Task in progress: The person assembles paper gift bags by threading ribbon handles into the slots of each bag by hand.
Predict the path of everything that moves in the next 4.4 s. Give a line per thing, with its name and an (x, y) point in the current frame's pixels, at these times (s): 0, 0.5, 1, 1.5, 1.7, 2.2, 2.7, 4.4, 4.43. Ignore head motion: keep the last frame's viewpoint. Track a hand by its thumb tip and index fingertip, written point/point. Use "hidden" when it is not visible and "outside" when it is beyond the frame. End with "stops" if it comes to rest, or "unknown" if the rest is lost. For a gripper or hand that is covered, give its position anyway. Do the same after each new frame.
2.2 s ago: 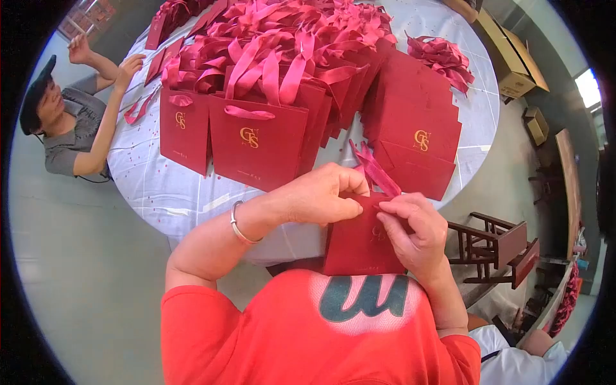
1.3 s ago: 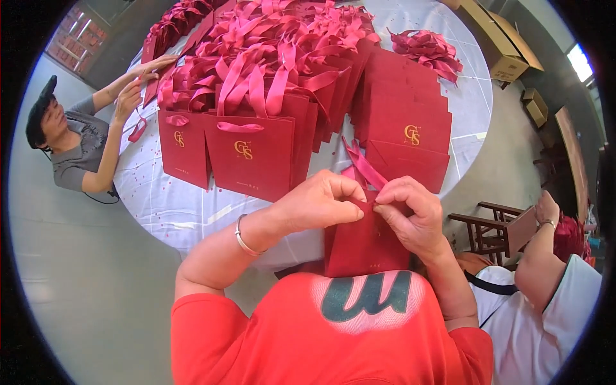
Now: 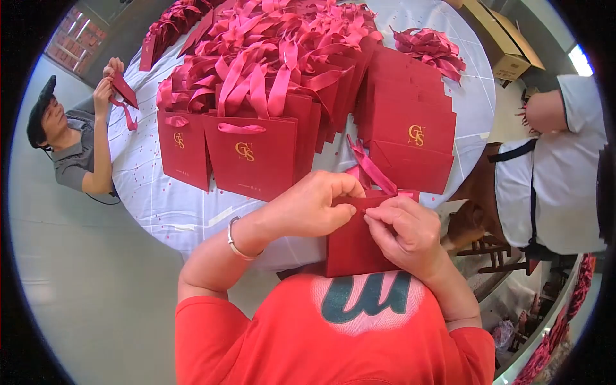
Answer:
red paper gift bag with gold logo: (364, 241) (360, 244) (365, 246) (369, 248) (370, 248) (378, 250) (374, 239) (173, 174) (173, 174)
pink ribbon handle: (375, 175) (371, 172) (364, 166) (384, 229) (381, 233) (364, 184) (366, 180) (165, 140) (165, 140)
red paper gift bag with gold logo: (412, 154) (412, 154) (412, 154) (412, 154) (412, 154) (412, 154) (412, 154) (407, 172) (408, 172)
left hand: (351, 211)/(358, 204) (349, 206)/(360, 200) (343, 208)/(356, 209) (356, 222)/(354, 212) (352, 224)/(348, 215) (359, 236)/(358, 229) (346, 217)/(344, 191) (341, 217)/(338, 190) (347, 215)/(345, 187)
right hand: (371, 218)/(376, 213) (365, 216)/(366, 211) (362, 209)/(371, 203) (362, 211)/(349, 201) (360, 220)/(349, 206) (370, 130)/(376, 123) (414, 190)/(428, 185) (417, 174)/(445, 140) (417, 175)/(446, 142)

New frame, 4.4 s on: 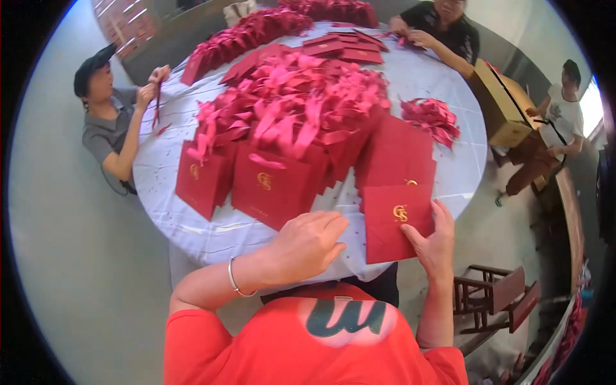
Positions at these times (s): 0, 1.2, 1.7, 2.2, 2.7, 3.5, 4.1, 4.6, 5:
red paper gift bag with gold logo: (398, 223) (367, 214) (367, 248) (358, 259) (360, 259) (359, 264) (359, 263) (355, 262) (352, 266)
pink ribbon handle: hidden hidden hidden hidden hidden (459, 151) (455, 164) (449, 180) (437, 215)
left hand: (340, 246)/(344, 223) (342, 179)/(347, 170) (358, 208)/(366, 203) (366, 234)/(356, 220) (370, 236)/(362, 222) (368, 239)/(369, 227) (367, 237)/(370, 223) (367, 228)/(367, 223) (369, 235)/(372, 232)
right hand: (407, 228)/(435, 202) (423, 215)/(425, 204) (404, 234)/(419, 206) (380, 244)/(392, 220) (459, 160)/(466, 154) (474, 143)/(474, 142) (448, 162)/(453, 153) (449, 193)/(450, 186) (388, 250)/(394, 242)

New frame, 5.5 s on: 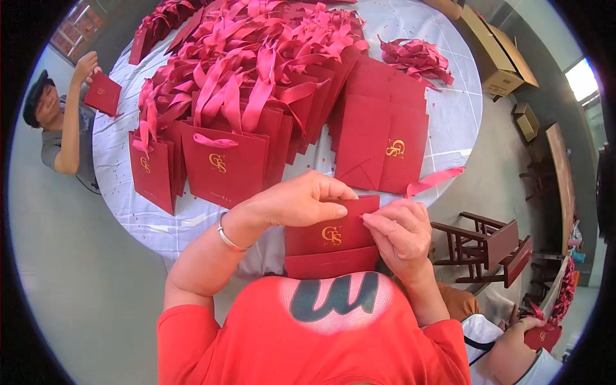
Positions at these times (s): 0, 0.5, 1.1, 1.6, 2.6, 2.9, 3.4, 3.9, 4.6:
red paper gift bag with gold logo: (332, 241) (332, 241) (331, 242) (329, 244) (327, 247) (323, 248) (338, 256) (341, 261) (335, 249)
pink ribbon handle: (431, 181) (434, 184) (429, 185) (428, 186) (429, 187) (428, 192) (377, 237) (379, 244) (360, 227)
left hand: (344, 213)/(353, 205) (336, 212)/(340, 202) (346, 213)/(351, 212) (342, 206)/(347, 209) (334, 202)/(345, 197) (336, 202)/(347, 199) (347, 225)/(349, 213) (347, 234)/(347, 223) (343, 221)/(347, 205)
right hand: (370, 223)/(370, 218) (375, 213)/(381, 205) (375, 215)/(381, 210) (363, 221)/(367, 217) (355, 211)/(355, 208) (354, 213)/(352, 210) (366, 206)/(362, 202) (352, 226)/(346, 214) (384, 238)/(386, 253)

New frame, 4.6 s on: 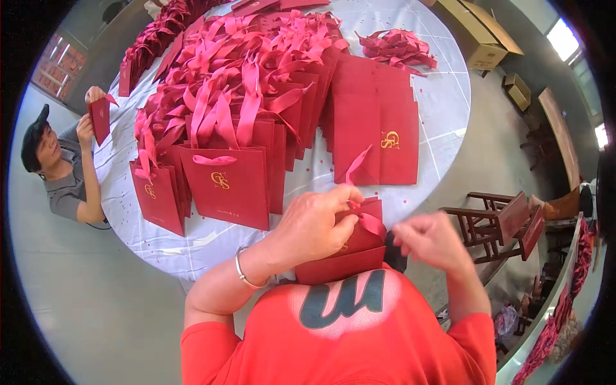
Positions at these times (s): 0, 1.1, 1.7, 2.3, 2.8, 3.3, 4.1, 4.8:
pink ribbon handle: (368, 221) (407, 206) (327, 173) (351, 194) (347, 187) (345, 187) (344, 190) (352, 193)
left hand: (351, 218)/(352, 202) (361, 209)/(359, 204) (346, 205)/(355, 191) (320, 212)/(338, 203) (322, 214)/(340, 213) (321, 212)/(336, 210) (341, 215)/(347, 220) (341, 209)/(345, 215)
right hand: (394, 229)/(398, 243) (436, 197)/(430, 183) (367, 206)/(369, 196) (371, 204)/(374, 199) (378, 199)/(381, 195) (377, 199)/(378, 194) (362, 208)/(362, 198) (357, 227)/(360, 218)

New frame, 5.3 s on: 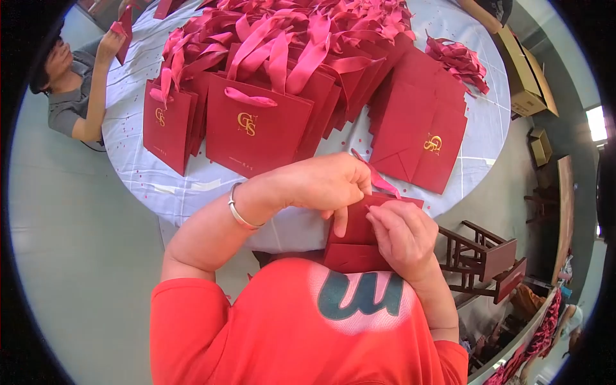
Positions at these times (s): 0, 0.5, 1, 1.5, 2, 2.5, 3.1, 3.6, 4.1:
red paper gift bag with gold logo: (360, 234) (360, 234) (361, 234) (367, 235) (371, 236) (366, 235) (360, 236) (362, 237) (371, 245)
pink ribbon handle: (380, 181) (379, 179) (378, 177) (377, 177) (376, 177) (376, 178) (375, 175) (373, 174) (398, 234)
left hand: (353, 194)/(361, 198) (354, 193)/(364, 200) (359, 193)/(361, 199) (367, 201)/(370, 205) (369, 195)/(367, 202) (363, 193)/(364, 200) (356, 193)/(357, 199) (353, 192)/(358, 199) (358, 210)/(358, 201)
right hand: (372, 215)/(377, 209) (371, 206)/(381, 202) (372, 202)/(381, 200) (383, 196)/(391, 193) (389, 199)/(394, 195) (375, 209)/(384, 204) (368, 207)/(373, 208) (365, 205)/(373, 202) (375, 189)/(372, 187)

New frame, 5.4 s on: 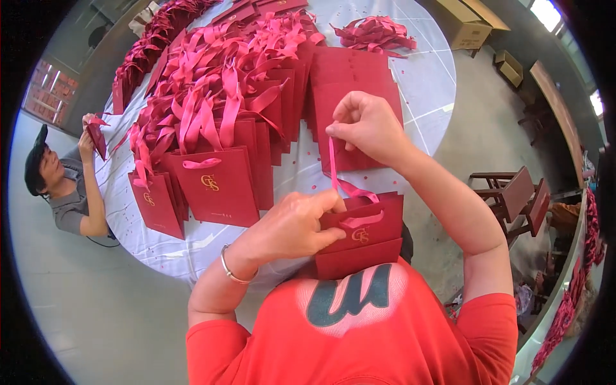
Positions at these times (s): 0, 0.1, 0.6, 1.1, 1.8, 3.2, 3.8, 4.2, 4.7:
red paper gift bag with gold logo: (360, 238) (356, 235) (357, 237) (355, 237) (352, 242) (348, 255) stops
pink ribbon handle: (336, 178) (338, 172) (337, 180) (335, 171) (346, 163) (343, 181) (340, 178) (338, 180) (345, 182)
left hand: (338, 233)/(339, 211) (337, 227)/(336, 206) (333, 222)/(341, 206) (333, 221)/(341, 205) (328, 222)/(334, 211) (325, 231)/(329, 225) (324, 230)/(328, 222) (328, 232)/(328, 222) (327, 236)/(326, 225)
right hand: (329, 127)/(338, 119) (335, 119)/(346, 115) (361, 186)/(368, 185) (362, 171)/(365, 166) (340, 152)/(339, 139) (327, 158)/(341, 151) (370, 208)/(370, 201) (363, 231)/(363, 217) (373, 208)/(381, 208)

